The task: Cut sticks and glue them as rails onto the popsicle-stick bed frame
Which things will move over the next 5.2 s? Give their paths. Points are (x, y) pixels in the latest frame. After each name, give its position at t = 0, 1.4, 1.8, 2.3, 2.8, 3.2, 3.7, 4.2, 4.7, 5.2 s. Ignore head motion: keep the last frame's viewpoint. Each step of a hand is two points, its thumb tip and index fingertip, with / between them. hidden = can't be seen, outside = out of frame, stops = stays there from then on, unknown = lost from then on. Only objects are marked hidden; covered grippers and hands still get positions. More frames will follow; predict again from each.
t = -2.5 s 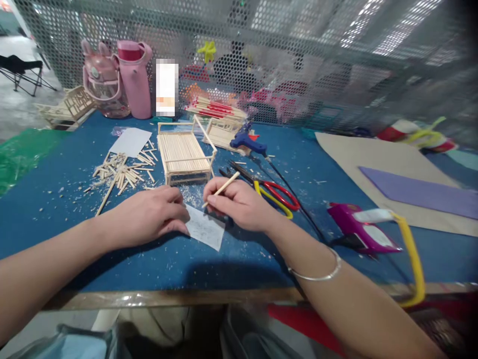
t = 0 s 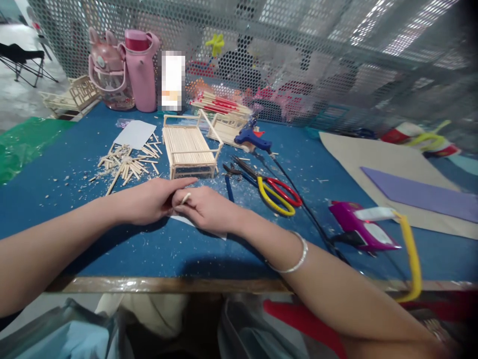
short wooden stick: (185, 199) (194, 203) (195, 206) (192, 204) (197, 205) (198, 197) (199, 200) (199, 200) (212, 183) (210, 189)
left hand: (178, 204)/(197, 180) (180, 212)/(177, 215) (180, 212)/(176, 216) (179, 212)/(175, 216) (180, 213)/(179, 216) (180, 214)/(179, 207) (181, 213)/(182, 208) (180, 213)/(180, 210) (190, 217)/(188, 202) (199, 210)/(196, 214)
right hand: (179, 209)/(181, 218) (185, 214)/(191, 229) (183, 216)/(187, 225) (184, 215)/(187, 225) (187, 216)/(192, 229) (190, 204)/(191, 213) (189, 208)/(193, 219) (187, 210)/(190, 220) (199, 189)/(203, 195) (198, 189)/(202, 196)

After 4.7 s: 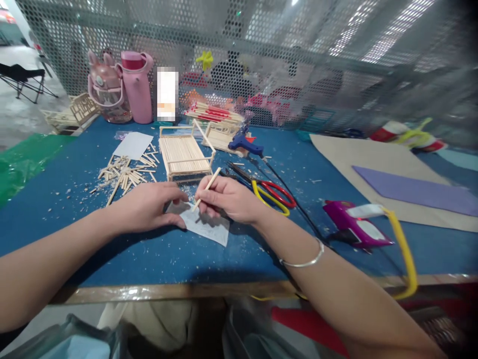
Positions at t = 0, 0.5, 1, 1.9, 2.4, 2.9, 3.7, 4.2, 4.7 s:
short wooden stick: (206, 189) (204, 195) (192, 195) (199, 207) (189, 209) (188, 206) (197, 212) (187, 175) (186, 170)
left hand: (187, 222)/(185, 208) (194, 216)/(193, 220) (184, 189)/(185, 189) (178, 212)/(182, 217) (176, 211)/(177, 220) (177, 211)/(178, 219) (178, 211)/(183, 218) (176, 180)/(171, 160) (177, 171)/(174, 176)
right hand: (193, 195)/(198, 201) (193, 196)/(198, 202) (194, 202)/(204, 211) (188, 216)/(192, 228) (182, 218)/(184, 226) (183, 217)/(185, 229) (189, 218)/(195, 227) (201, 177)/(196, 178) (202, 171)/(193, 170)

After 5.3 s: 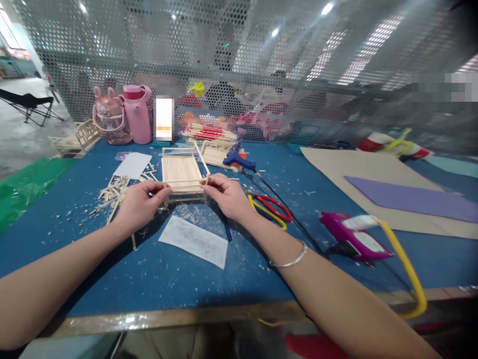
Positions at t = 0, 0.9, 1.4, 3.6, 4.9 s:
left hand: (170, 189)/(169, 192) (170, 189)/(169, 191) (170, 192)/(169, 191) (293, 261)/(305, 246) (171, 187)/(167, 180)

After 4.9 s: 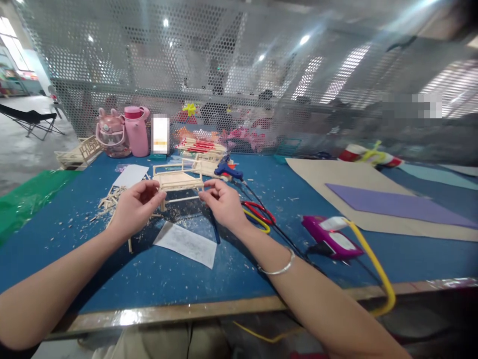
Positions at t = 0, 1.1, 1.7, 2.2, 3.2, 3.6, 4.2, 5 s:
short wooden stick: (182, 199) (174, 198) (169, 200) (169, 199) (169, 194) (149, 188) (161, 191) (162, 192)
blue hot glue gun: (227, 170) (223, 166) (241, 151) (231, 179) (231, 174) (233, 163) (224, 189) (220, 190)
left hand: (165, 194)/(162, 188) (171, 209)/(168, 209) (167, 207)/(166, 206) (183, 200)/(189, 201) (163, 201)/(170, 200) (163, 198)/(157, 195) (167, 205)/(166, 195) (167, 206)/(166, 197)
right hand: (200, 192)/(202, 188) (232, 170)/(230, 167) (236, 169)/(228, 167) (231, 201)/(221, 185) (229, 193)/(224, 184) (233, 184)/(228, 180) (233, 203)/(226, 191) (227, 204)/(222, 192)

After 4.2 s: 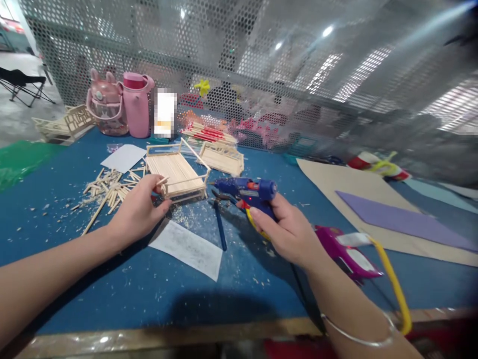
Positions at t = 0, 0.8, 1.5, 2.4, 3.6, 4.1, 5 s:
short wooden stick: (161, 182) (162, 182) (162, 182) (148, 173) (149, 174) (144, 168) (191, 217)
blue hot glue gun: (249, 190) (242, 191) (243, 193) (219, 195) (210, 196) (253, 187) (231, 161)
left hand: (167, 199)/(167, 187) (166, 200)/(166, 190) (166, 200)/(166, 187) (151, 193)/(149, 189) (149, 195)/(152, 190) (146, 184)/(146, 186) (178, 218)/(180, 212)
right hand: (250, 207)/(242, 190) (243, 207)/(237, 191) (243, 209)/(237, 192) (227, 198)/(215, 212) (216, 198)/(214, 210) (261, 189)/(242, 202) (234, 164)/(229, 160)

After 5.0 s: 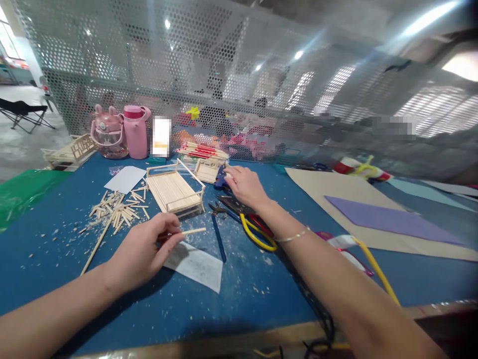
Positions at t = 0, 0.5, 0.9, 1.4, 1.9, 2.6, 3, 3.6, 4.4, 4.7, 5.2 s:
short wooden stick: (190, 232) (184, 223) (221, 190) (214, 192) (205, 210) (191, 217) (188, 217) (173, 236) (175, 218) (177, 218) (182, 211)
popsicle-stick bed frame: (175, 189) (175, 189) (174, 189) (174, 190) (182, 201) (185, 204) (184, 203) (181, 202) stops
left hand: (177, 234)/(179, 229) (167, 219)/(162, 217) (171, 220)/(159, 193) (166, 215)/(157, 198) (174, 224)/(163, 210) (174, 226)/(163, 211) (174, 224)/(163, 210) (172, 218)/(160, 206) stops
right hand: (225, 180)/(221, 175) (203, 218)/(195, 218) (223, 191)/(221, 195) (213, 195)/(215, 198) (230, 212)/(222, 210) (215, 217)/(207, 215) (214, 217)/(205, 215) (214, 220)/(223, 206) (189, 231)/(189, 231) (194, 223)/(194, 224) (204, 212)/(200, 210)

